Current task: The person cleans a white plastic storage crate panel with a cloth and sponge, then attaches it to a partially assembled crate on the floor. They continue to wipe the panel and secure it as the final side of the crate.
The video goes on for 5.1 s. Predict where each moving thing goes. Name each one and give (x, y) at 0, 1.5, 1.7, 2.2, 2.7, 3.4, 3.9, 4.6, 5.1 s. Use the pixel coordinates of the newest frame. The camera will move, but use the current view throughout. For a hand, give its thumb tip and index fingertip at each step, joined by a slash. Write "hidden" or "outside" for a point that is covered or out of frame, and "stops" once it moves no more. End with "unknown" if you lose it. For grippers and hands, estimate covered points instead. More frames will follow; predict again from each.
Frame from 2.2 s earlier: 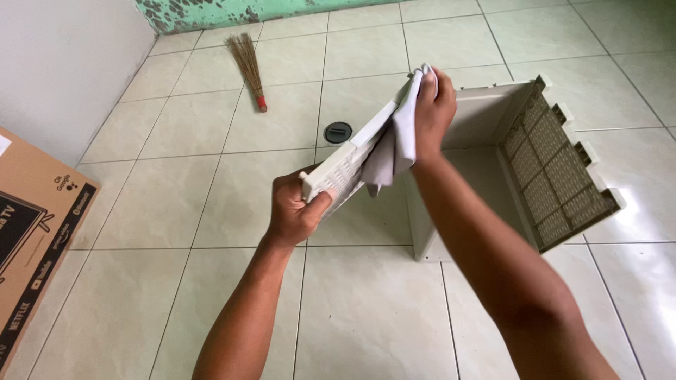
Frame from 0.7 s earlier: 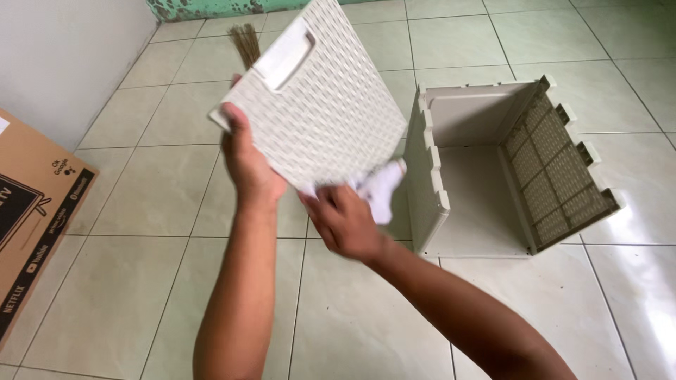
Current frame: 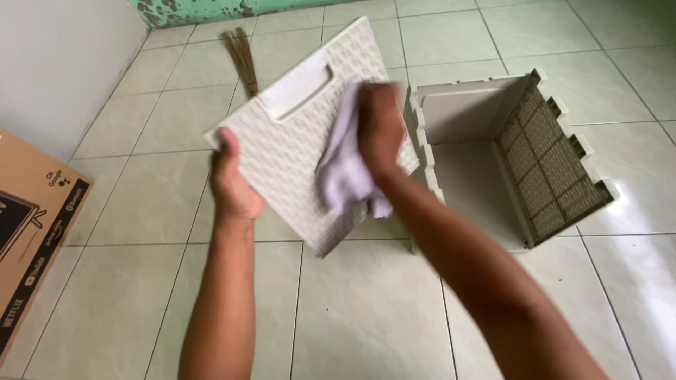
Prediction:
white woven-pattern door panel with handle: (312, 137) (280, 120) (283, 113) (251, 121) (499, 42) (542, 202) (505, 225) stops
pale lavender cloth: (346, 164) (369, 193) (344, 194) (335, 243) stops
left hand: (223, 132)/(260, 110) (212, 147)/(212, 134) (217, 143)/(214, 132) (202, 144)/(152, 127) (364, 117)/(342, 80) (473, 186)/(463, 142) (451, 219)/(463, 196) (449, 216)/(459, 197) (448, 215)/(457, 201)
right hand: (376, 97)/(360, 102) (347, 178)/(341, 184) (341, 196)/(334, 199) (332, 200)/(359, 153) (535, 106)/(545, 88) (600, 223)/(586, 210) (544, 238)/(542, 221) (538, 234)/(543, 224) (538, 238)/(545, 226)

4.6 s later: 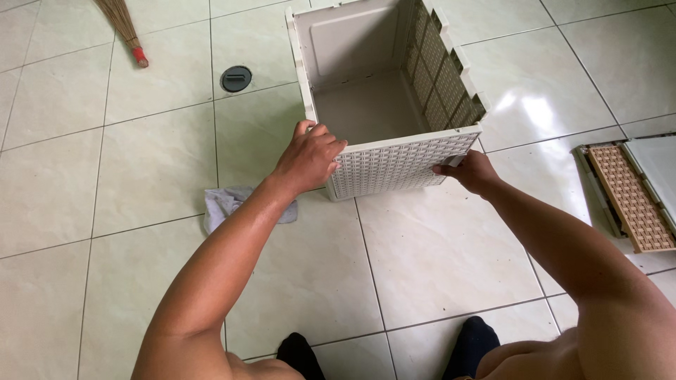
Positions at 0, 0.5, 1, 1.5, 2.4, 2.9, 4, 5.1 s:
left hand: (337, 167)/(344, 145) (338, 167)/(345, 151) (332, 170)/(343, 143) (333, 168)/(338, 149) (349, 157)/(374, 135) (347, 158)/(373, 134) (305, 111)/(288, 118) (273, 220)/(267, 192)
right hand: (435, 170)/(442, 158) (436, 173)/(444, 160) (446, 161)/(466, 149) (458, 152)/(464, 144) (455, 152)/(458, 140) (458, 151)/(458, 143) (473, 116)/(466, 126) (389, 199)/(375, 186)

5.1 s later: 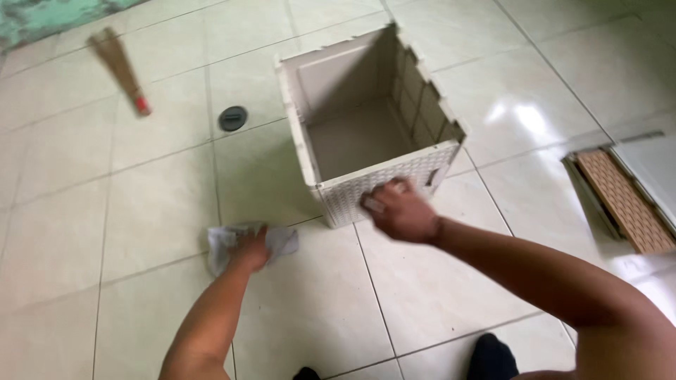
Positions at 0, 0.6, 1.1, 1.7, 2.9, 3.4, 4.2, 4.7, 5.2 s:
pale lavender cloth: (249, 245) (238, 261) (237, 260) (335, 231) (318, 216) (372, 202) (300, 242) (221, 243) (223, 237)
left hand: (271, 251)/(262, 225) (258, 253)/(258, 249) (254, 257)/(254, 252) (300, 203)/(290, 173) (310, 202)/(305, 193) (312, 203)/(305, 190) (325, 256)/(311, 235) (213, 213)/(222, 205) (241, 235)/(234, 226)
right hand: (376, 217)/(361, 206) (309, 237)/(305, 229) (286, 254)/(283, 242) (349, 204)/(364, 179) (340, 187)/(332, 173) (404, 165)/(397, 156) (361, 197)/(342, 177) (298, 243)/(294, 235) (462, 221)/(458, 207)

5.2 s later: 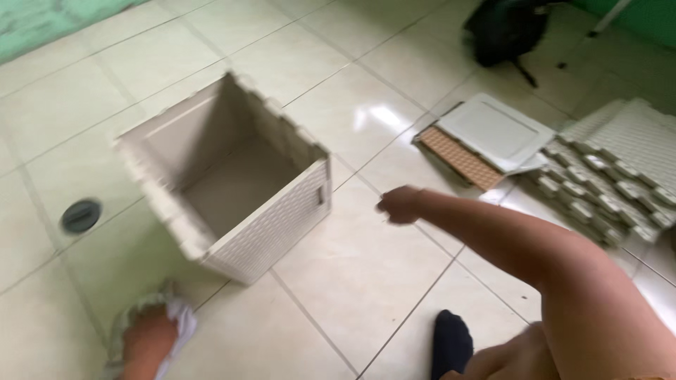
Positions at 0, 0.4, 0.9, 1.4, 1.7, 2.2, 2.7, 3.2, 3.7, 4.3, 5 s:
pale lavender cloth: (153, 329) (182, 304) stops
white slotted plastic tray panel: hidden hidden outside outside outside outside outside outside outside outside (9, 269)
left hand: (175, 319)/(164, 312) (315, 270)/(314, 256) (376, 204)/(376, 189) (443, 149)/(443, 136) (444, 139)/(445, 125) (500, 143)/(502, 133) (502, 137)/(503, 130) (482, 107)/(480, 102) (484, 112)/(484, 107) (434, 52)/(418, 55) outside
right hand: (389, 219)/(382, 209) (470, 204)/(473, 189) (515, 206)/(531, 192) (587, 185)/(589, 185) (653, 199)/(663, 205) outside outside outside outside (628, 90)/(648, 76) (186, 231)/(159, 218)

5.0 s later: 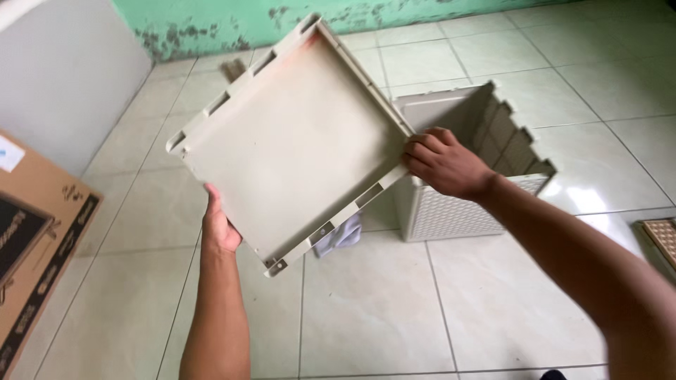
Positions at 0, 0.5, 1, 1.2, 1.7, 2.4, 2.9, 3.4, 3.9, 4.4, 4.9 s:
white slotted plastic tray panel: (294, 146) (250, 175) (188, 201) (181, 218) (302, 149) hidden hidden hidden hidden hidden hidden
left hand: (209, 182)/(237, 171) (195, 175)/(203, 177) (176, 185)/(167, 198) (158, 198)/(156, 210) (213, 165)/(228, 172) unknown
right hand: (413, 172)/(402, 155) (354, 219)/(359, 207) (351, 243)/(353, 233) (350, 243)/(350, 236) (484, 165)/(479, 164) unknown

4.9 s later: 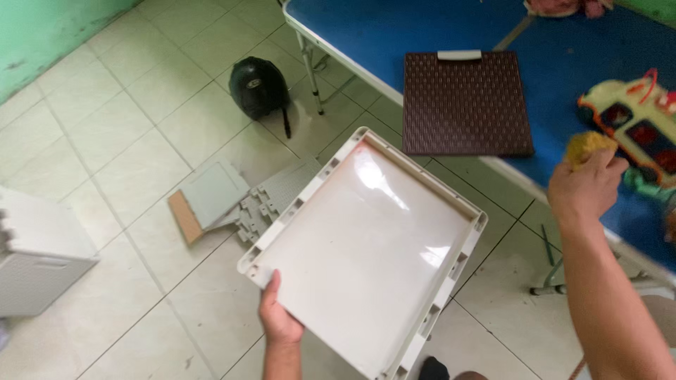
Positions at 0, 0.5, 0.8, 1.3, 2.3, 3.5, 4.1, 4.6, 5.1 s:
white slotted plastic tray panel: (362, 253) (373, 282) (395, 316) (390, 367) (390, 375) outside outside outside outside
yellow sponge: (587, 149) (365, 248) (359, 262) (387, 281) (434, 312) (449, 293) hidden hidden hidden
left hand: (276, 271)/(282, 253) (319, 269)/(321, 254) (348, 294)/(350, 270) (365, 336)/(373, 318) (379, 339)/(379, 324) (382, 357)/(384, 342) (389, 365)/(389, 345) (382, 351)/(381, 339) (380, 359)/(379, 344)
right hand: (564, 164)/(601, 149) (370, 271)/(360, 261) (361, 283)/(357, 275) (461, 304)/(463, 300) (441, 316)/(442, 312) (442, 310)/(445, 308) (451, 301)/(451, 298) (433, 344)/(433, 344) (428, 360)/(429, 355)

